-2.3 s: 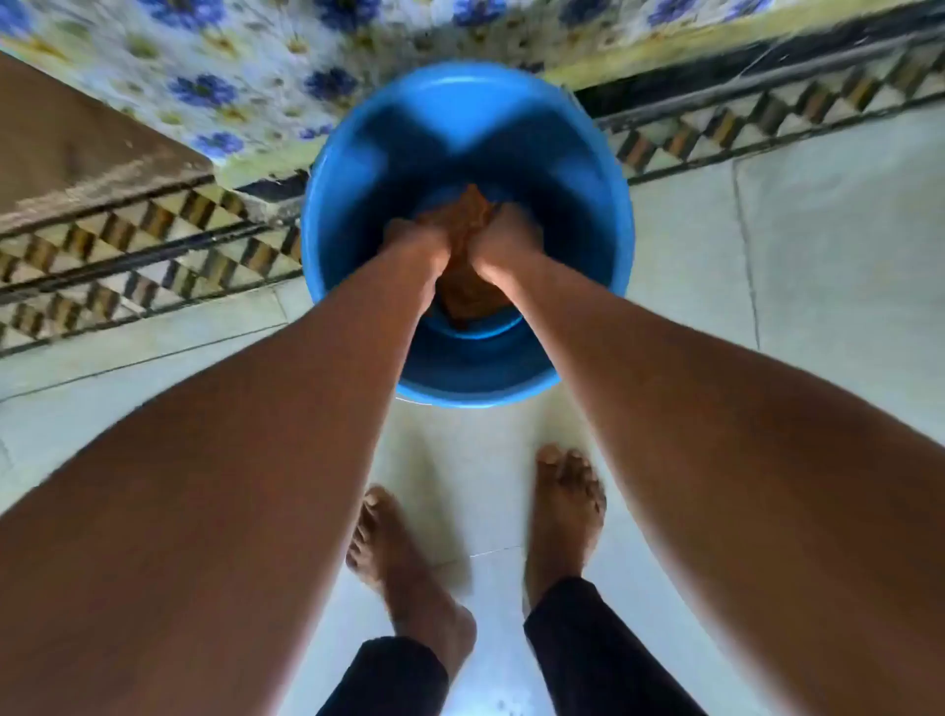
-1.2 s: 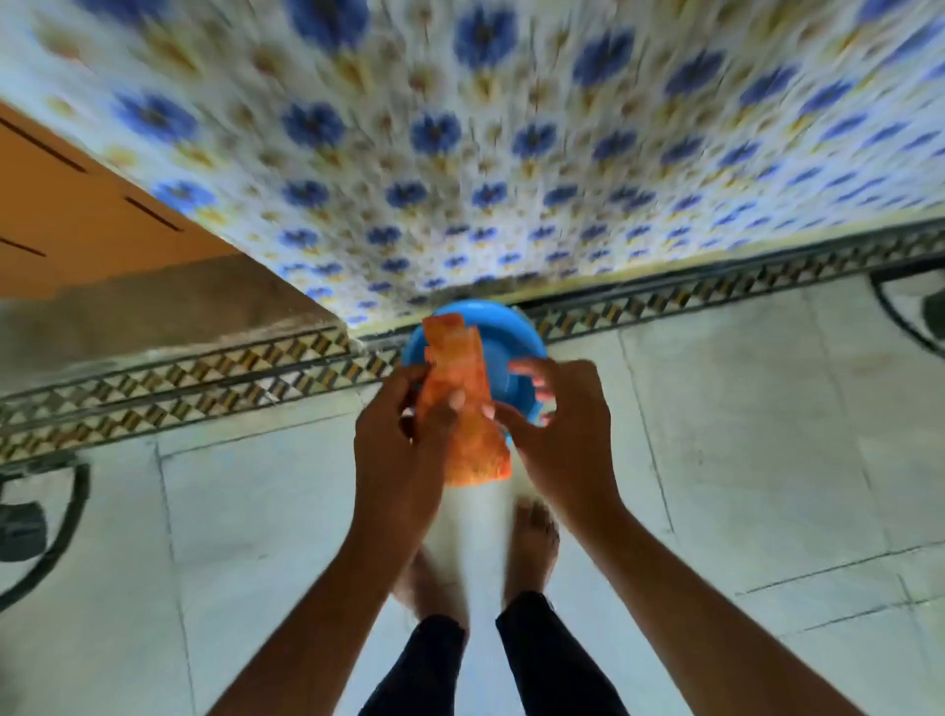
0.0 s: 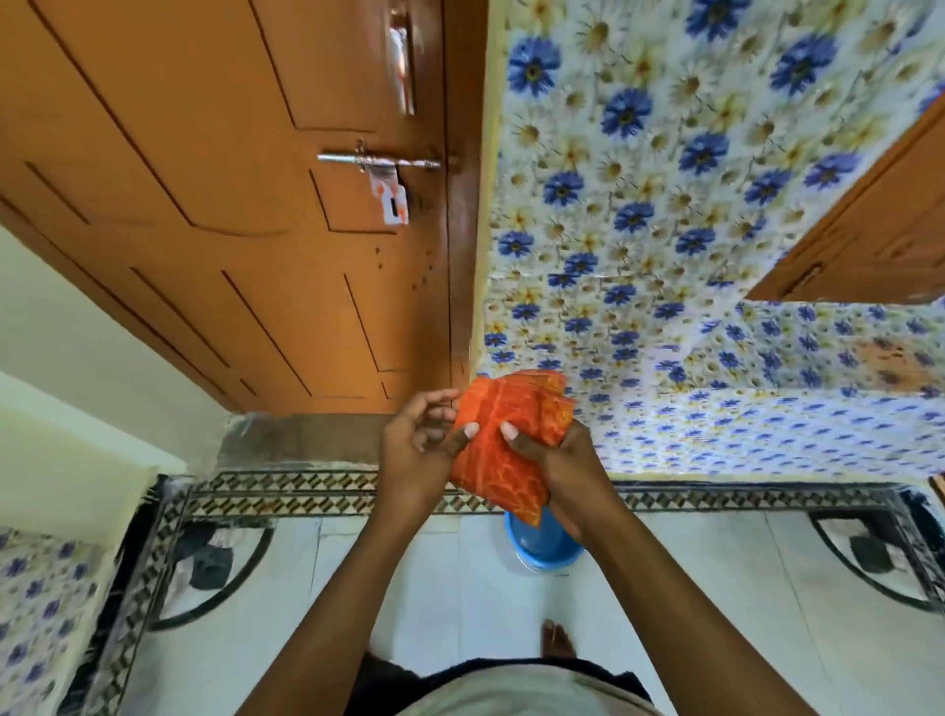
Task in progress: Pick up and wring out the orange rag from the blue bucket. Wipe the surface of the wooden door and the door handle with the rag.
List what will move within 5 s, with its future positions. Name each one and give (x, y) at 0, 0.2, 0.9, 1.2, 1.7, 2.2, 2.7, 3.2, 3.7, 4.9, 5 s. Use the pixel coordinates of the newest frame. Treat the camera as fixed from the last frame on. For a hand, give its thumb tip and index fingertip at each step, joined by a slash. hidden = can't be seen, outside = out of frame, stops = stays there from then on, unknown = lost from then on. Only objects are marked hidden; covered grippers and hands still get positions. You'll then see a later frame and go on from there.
orange rag: (509, 435) (423, 385) (412, 80) (419, 1) (388, 9) (386, 40) (382, 10) (385, 40) (392, 75) (395, 4) (379, 8)
left hand: (475, 425)/(459, 397) (374, 369)/(376, 349) (324, 44)/outside outside (317, 1)/outside outside stops
right hand: (499, 427)/(509, 403) (420, 374)/(431, 356) (402, 88)/(418, 75) (380, 16)/outside (377, 37)/(395, 6) (374, 64)/(390, 30) (373, 8)/(404, 6) (374, 70)/(385, 29) (391, 104)/(402, 75) (397, 31)/(402, 1) (381, 34)/outside

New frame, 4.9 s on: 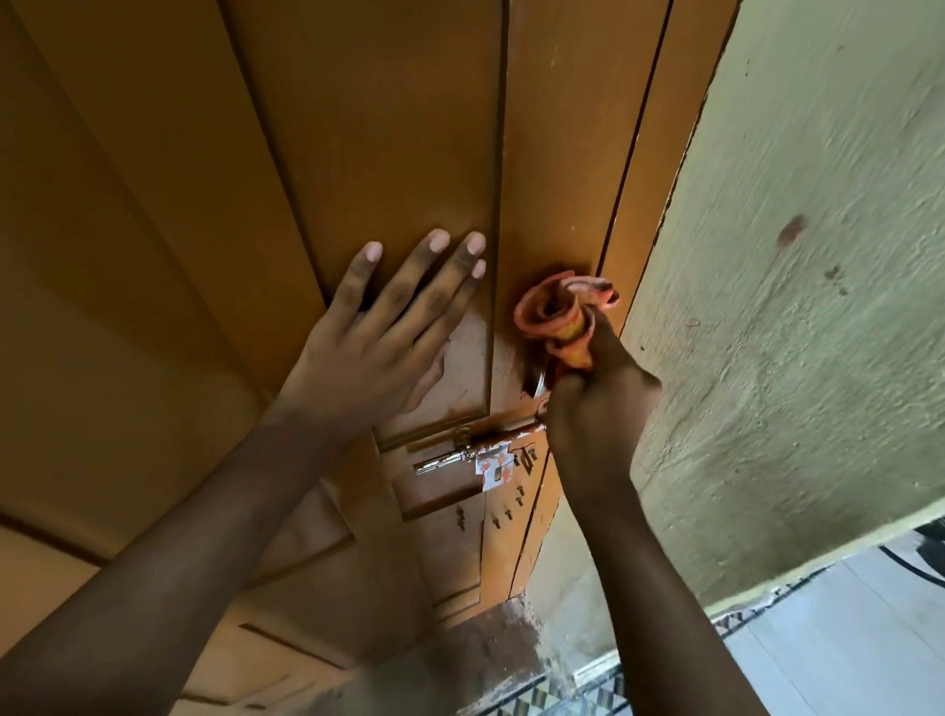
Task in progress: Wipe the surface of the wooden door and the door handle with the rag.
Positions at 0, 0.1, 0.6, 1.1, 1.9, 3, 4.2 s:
orange rag: (565, 314) (543, 323) (554, 346) (625, 380) (543, 347) (561, 395) (564, 418)
right hand: (587, 348)/(571, 307) (564, 357)/(562, 307) (540, 385)/(528, 333) (635, 374)/(632, 374) (542, 397)/(548, 338) (552, 407)/(545, 379) (555, 401)/(560, 408)

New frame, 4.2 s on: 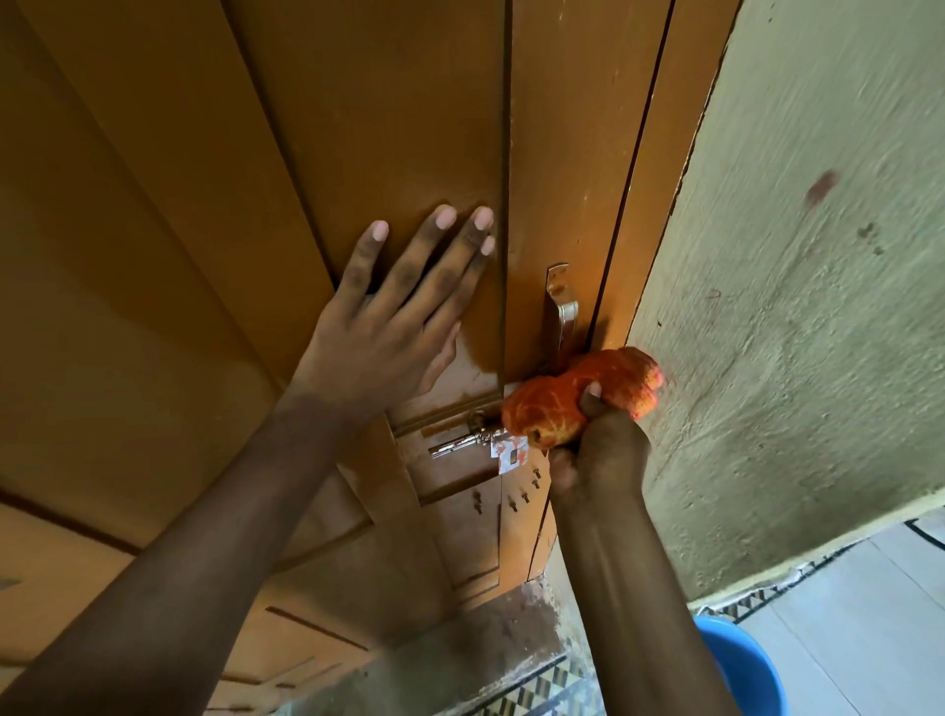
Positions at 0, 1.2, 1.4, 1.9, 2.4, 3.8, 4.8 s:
orange rag: (580, 396) (571, 368) (582, 343) (585, 314) (581, 309) (615, 360) (554, 320)
right hand: (571, 379)/(577, 386) (552, 402)/(542, 367) (564, 356)/(556, 331) (568, 333)/(566, 295) (565, 355)/(566, 306) (637, 393)/(625, 331) (538, 359)/(548, 307)

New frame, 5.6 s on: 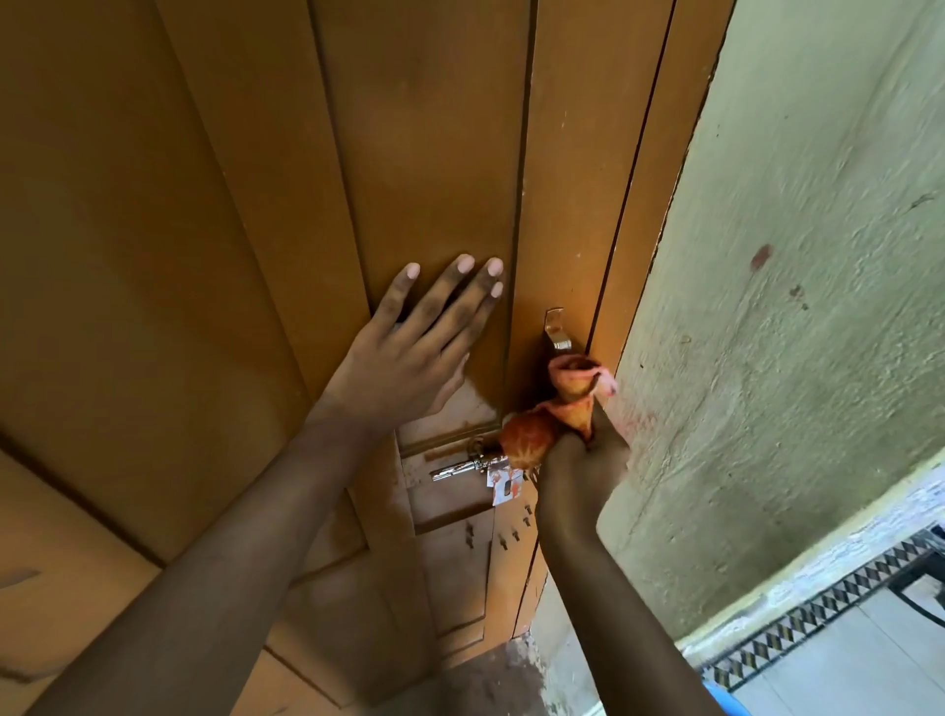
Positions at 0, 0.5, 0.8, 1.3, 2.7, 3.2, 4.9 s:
orange rag: (561, 407) (550, 464) (555, 476) (455, 473) (449, 482) (433, 520) (467, 508)
left hand: (468, 346)/(493, 275) (458, 348)/(488, 281) (397, 417)/(418, 362) (393, 428)/(406, 372) stops
right hand: (565, 435)/(556, 394) (563, 446)/(562, 448) (559, 473)/(544, 474) (437, 502)/(440, 465) (432, 511)/(430, 471) (429, 542)/(418, 517) (487, 496)/(482, 502)

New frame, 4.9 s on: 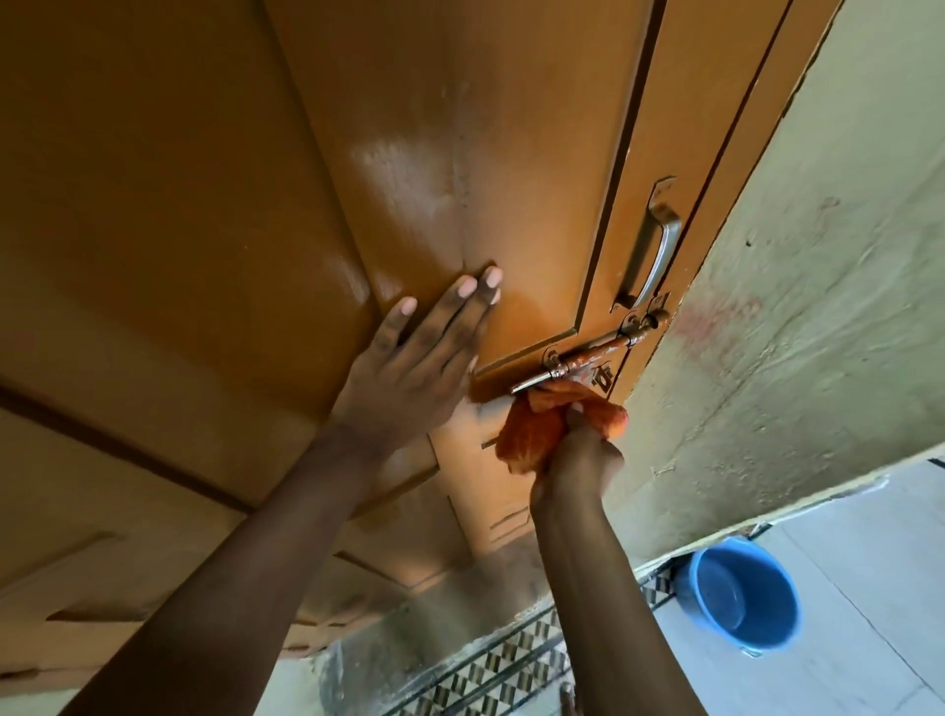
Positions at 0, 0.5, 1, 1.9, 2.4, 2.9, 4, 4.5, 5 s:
orange rag: (554, 422) (538, 416) (521, 410) (525, 413) (595, 450) (603, 353) (616, 359) (625, 362) (611, 357)

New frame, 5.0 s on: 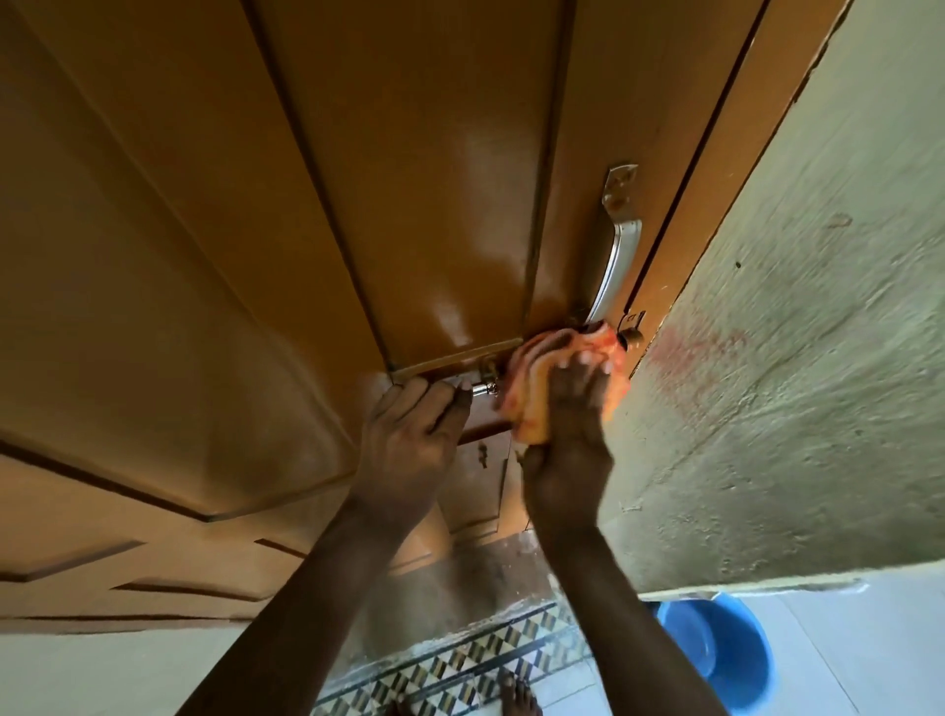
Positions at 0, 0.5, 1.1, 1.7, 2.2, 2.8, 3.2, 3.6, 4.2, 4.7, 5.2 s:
orange rag: (561, 378) (541, 395) (550, 379) (621, 411) (586, 440) (556, 393) (549, 398) (529, 414) (521, 421) (522, 422) (529, 413)
left hand: (451, 404)/(459, 389) (452, 412)/(462, 396) (444, 404)/(462, 387) (444, 405)/(463, 381) (446, 403)/(461, 385) (450, 398)/(459, 391) (437, 402)/(460, 387) (442, 396)/(457, 384) (435, 410)/(452, 386) (433, 411)/(452, 386) (441, 404)/(454, 392)
right hand: (550, 408)/(565, 361) (521, 426)/(524, 377) (533, 423)/(555, 366) (624, 419)/(633, 417) (613, 433)/(612, 438) (535, 390)/(537, 370) (532, 408)/(525, 392) (498, 436)/(484, 419) (509, 438)/(503, 414) (498, 437)/(483, 425) (479, 447)/(475, 449)

